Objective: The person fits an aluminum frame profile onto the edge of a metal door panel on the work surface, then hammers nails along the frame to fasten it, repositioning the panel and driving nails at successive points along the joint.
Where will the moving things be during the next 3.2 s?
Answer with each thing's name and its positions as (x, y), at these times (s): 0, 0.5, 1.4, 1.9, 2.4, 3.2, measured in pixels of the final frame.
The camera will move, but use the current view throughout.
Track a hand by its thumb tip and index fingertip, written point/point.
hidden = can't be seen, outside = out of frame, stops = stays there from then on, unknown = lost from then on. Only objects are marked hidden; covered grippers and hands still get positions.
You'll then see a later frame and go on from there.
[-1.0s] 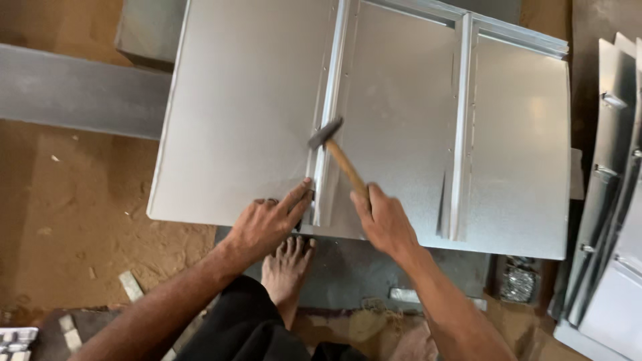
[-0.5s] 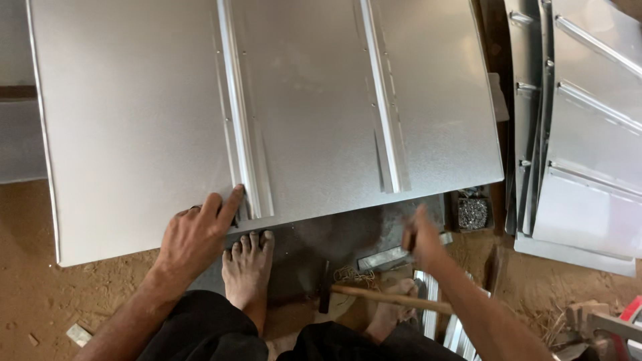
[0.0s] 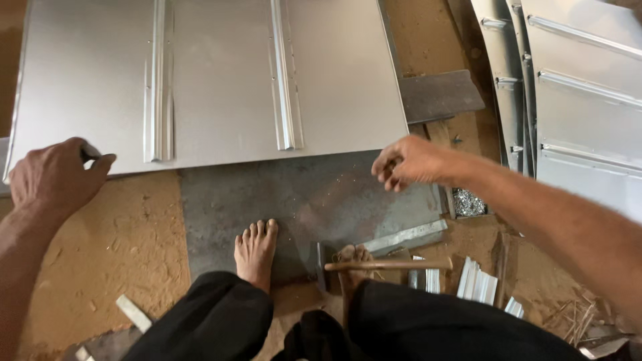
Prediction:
wooden-handled hammer: (369, 265) (369, 265) (369, 265) (345, 259) (421, 124) (357, 119)
ribbed metal door panel: (216, 75) (222, 83) (237, 80) (240, 86) stops
small steel punch: (90, 152) (165, 146) (281, 135) (286, 139) (324, 116) (317, 121)
left hand: (124, 168)/(101, 163) (254, 148)/(279, 131) (273, 130)/(298, 116) (296, 143)/(293, 139) (330, 124)/(329, 117) (325, 117)/(326, 112)
right hand: (385, 176)/(373, 173) (347, 198)/(348, 202) (312, 116)/(312, 119) (354, 271)/(364, 260) (407, 156)/(409, 161) (378, 150)/(385, 160)

